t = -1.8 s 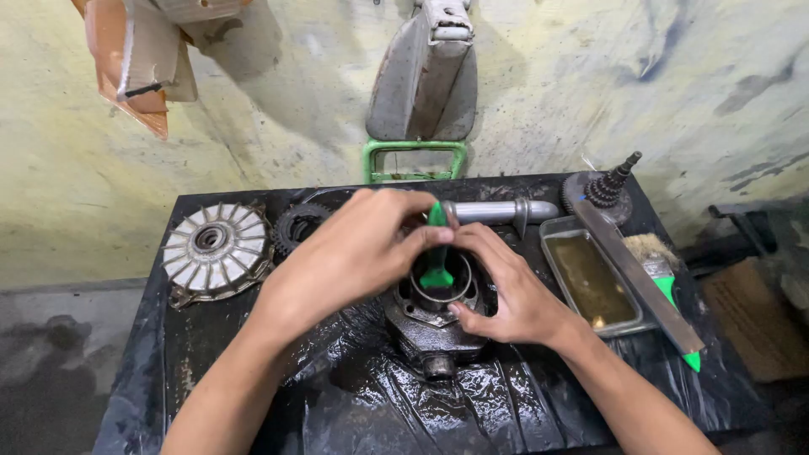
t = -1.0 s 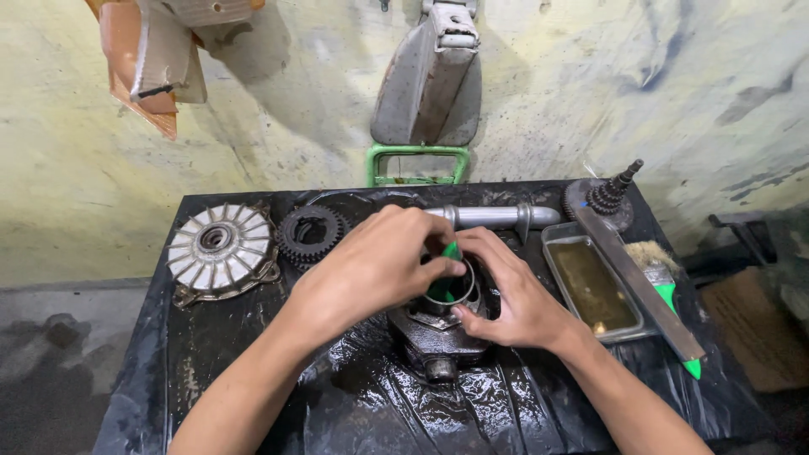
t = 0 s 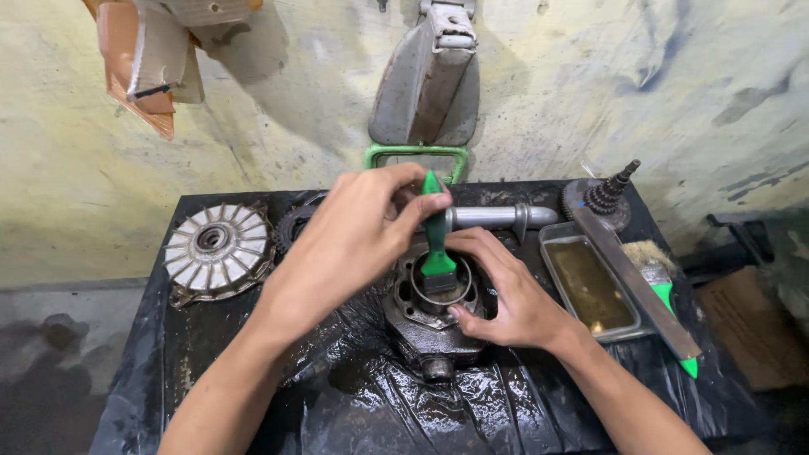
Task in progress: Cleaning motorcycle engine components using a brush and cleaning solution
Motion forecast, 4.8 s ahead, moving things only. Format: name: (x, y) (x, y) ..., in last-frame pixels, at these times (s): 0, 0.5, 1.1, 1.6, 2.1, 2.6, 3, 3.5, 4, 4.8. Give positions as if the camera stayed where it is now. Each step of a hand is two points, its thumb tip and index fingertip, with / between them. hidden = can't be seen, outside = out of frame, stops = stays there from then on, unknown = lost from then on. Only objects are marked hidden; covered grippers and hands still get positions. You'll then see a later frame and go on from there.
small green-handled paintbrush: (436, 238) (432, 235) (442, 232) (442, 256) (439, 234) (437, 268) (441, 267) (445, 257) (444, 239) (440, 265)
left hand: (446, 206)/(442, 193) (436, 190)/(432, 204) (454, 181)/(464, 182) (462, 226)/(451, 242) (449, 184)/(450, 186) (445, 241)/(442, 245) (457, 239)/(449, 238) (458, 228)/(457, 229) (458, 210)/(456, 198) (456, 234)/(450, 233)

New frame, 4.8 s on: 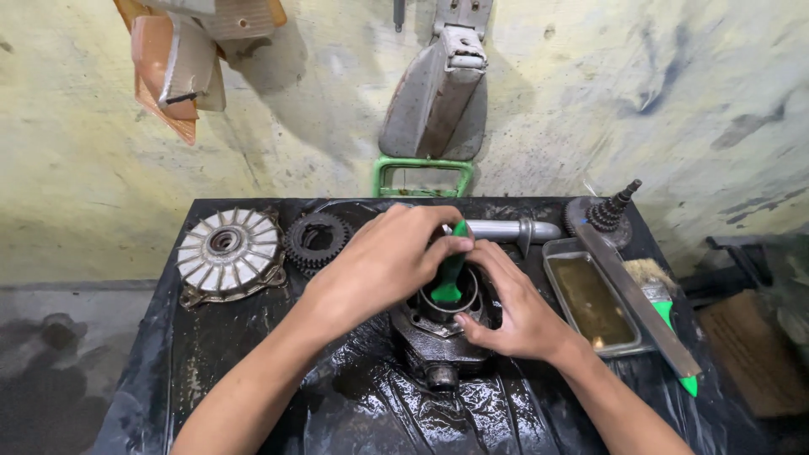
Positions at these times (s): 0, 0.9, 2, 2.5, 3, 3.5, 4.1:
small green-handled paintbrush: (450, 270) (450, 269) (457, 280) (459, 279) (479, 268) (462, 274) (461, 297)
left hand: (468, 241)/(460, 240) (464, 244)/(458, 230) (373, 239)/(360, 235) (357, 263)/(349, 250) (360, 263)/(352, 252) stops
right hand: (456, 314)/(456, 258) (467, 314)/(459, 247) (464, 263)/(458, 262) (465, 253)/(459, 261) (507, 235)/(499, 248) (457, 274)/(466, 256) (481, 299)/(464, 285)

